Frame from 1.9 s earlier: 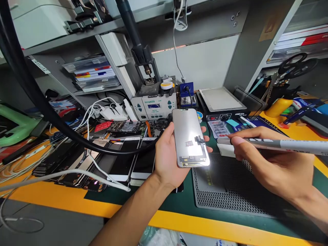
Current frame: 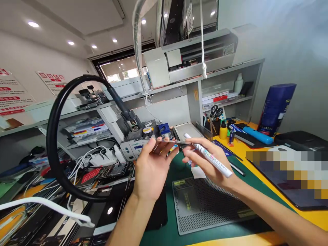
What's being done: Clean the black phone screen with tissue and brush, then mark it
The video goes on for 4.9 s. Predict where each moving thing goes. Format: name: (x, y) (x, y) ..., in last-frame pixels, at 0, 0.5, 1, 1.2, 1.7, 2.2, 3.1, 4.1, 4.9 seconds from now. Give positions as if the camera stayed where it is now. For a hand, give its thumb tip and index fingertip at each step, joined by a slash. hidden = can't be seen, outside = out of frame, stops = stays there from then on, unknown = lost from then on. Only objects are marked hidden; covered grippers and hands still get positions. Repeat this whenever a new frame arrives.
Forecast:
black phone screen with silver back: (169, 142) (170, 121) (162, 137) (162, 144) (162, 156) stops
white paint marker: (209, 156) (240, 153) (224, 167) (219, 164) (222, 174) (222, 173) stops
left hand: (154, 141)/(160, 140) (166, 130)/(164, 140) (157, 147)/(155, 158) (159, 154)/(162, 157) (159, 166)/(165, 170) (163, 166)/(168, 168) (166, 167)/(172, 169) (168, 169)/(174, 168) (166, 169)/(175, 171)
right hand: (187, 154)/(186, 143) (199, 134)/(200, 141) (187, 154)/(189, 164) (185, 156)/(190, 166) (187, 165)/(189, 177) (187, 162)/(191, 175) (190, 162)/(193, 176) stops

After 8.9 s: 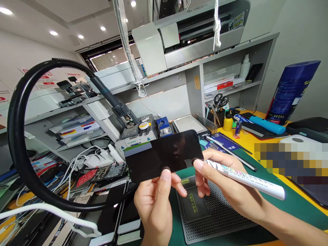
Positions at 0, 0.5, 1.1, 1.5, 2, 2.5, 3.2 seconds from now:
black phone screen with silver back: (163, 156) (163, 156) (163, 156) (162, 156) (162, 157) (162, 157) (162, 180)
white paint marker: (244, 178) (244, 178) (243, 178) (241, 177) (241, 177) (242, 178) (229, 201)
left hand: (168, 173)/(177, 179) (168, 172)/(178, 181) (167, 172)/(178, 183) (166, 173)/(175, 183) (166, 173)/(176, 183) (167, 173)/(177, 185) (154, 186)/(167, 155)
right hand: (196, 165)/(203, 179) (194, 163)/(203, 179) (195, 165)/(203, 180) (195, 165)/(201, 180) (196, 166)/(202, 181) (195, 165)/(202, 181) (201, 176)/(188, 169)

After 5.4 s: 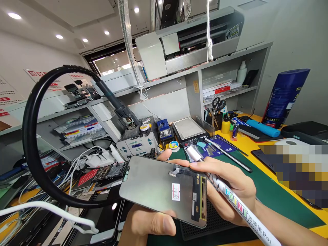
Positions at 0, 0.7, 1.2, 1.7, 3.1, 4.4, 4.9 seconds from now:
left hand: (162, 216)/(163, 156) (171, 227)/(167, 154) stops

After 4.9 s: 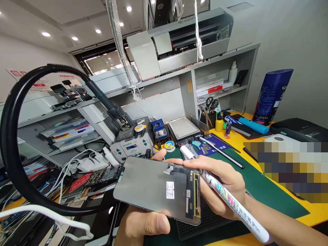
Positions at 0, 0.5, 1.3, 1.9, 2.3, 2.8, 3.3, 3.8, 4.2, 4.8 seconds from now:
black phone screen with silver back: (158, 189) (158, 190) (145, 162) (150, 153) (152, 157) (166, 163) (167, 164) (167, 165) (166, 161) (164, 162)
white paint marker: (228, 196) (228, 197) (219, 153) (191, 145) (193, 150) hidden hidden hidden hidden hidden
right hand: (193, 180)/(182, 164) (194, 180)/(183, 166) (194, 141)/(192, 136) (187, 152)/(199, 159) (192, 157)/(203, 156) (176, 164)/(173, 164) (177, 169)/(177, 170) (177, 170)/(177, 170) (177, 170)/(176, 161) (178, 165)/(176, 165)

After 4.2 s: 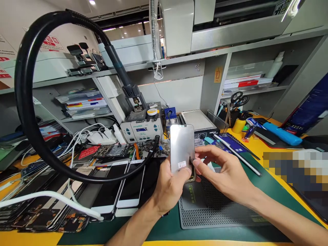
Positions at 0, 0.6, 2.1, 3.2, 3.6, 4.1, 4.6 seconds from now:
black phone screen with silver back: (182, 152) (181, 152) (186, 151) (195, 162) (196, 163) (189, 153) (198, 163)
left hand: (194, 167)/(199, 157) (195, 162)/(196, 159) (193, 168)/(197, 167) (195, 175)/(198, 176) (195, 175)/(201, 167) (195, 168)/(198, 179) (201, 167)/(209, 176)
right hand: (194, 163)/(193, 154) (199, 158)/(195, 158) (196, 165)/(198, 167) (197, 164)/(201, 171) (198, 165)/(196, 168) (197, 164)/(201, 171) (209, 141)/(211, 148)

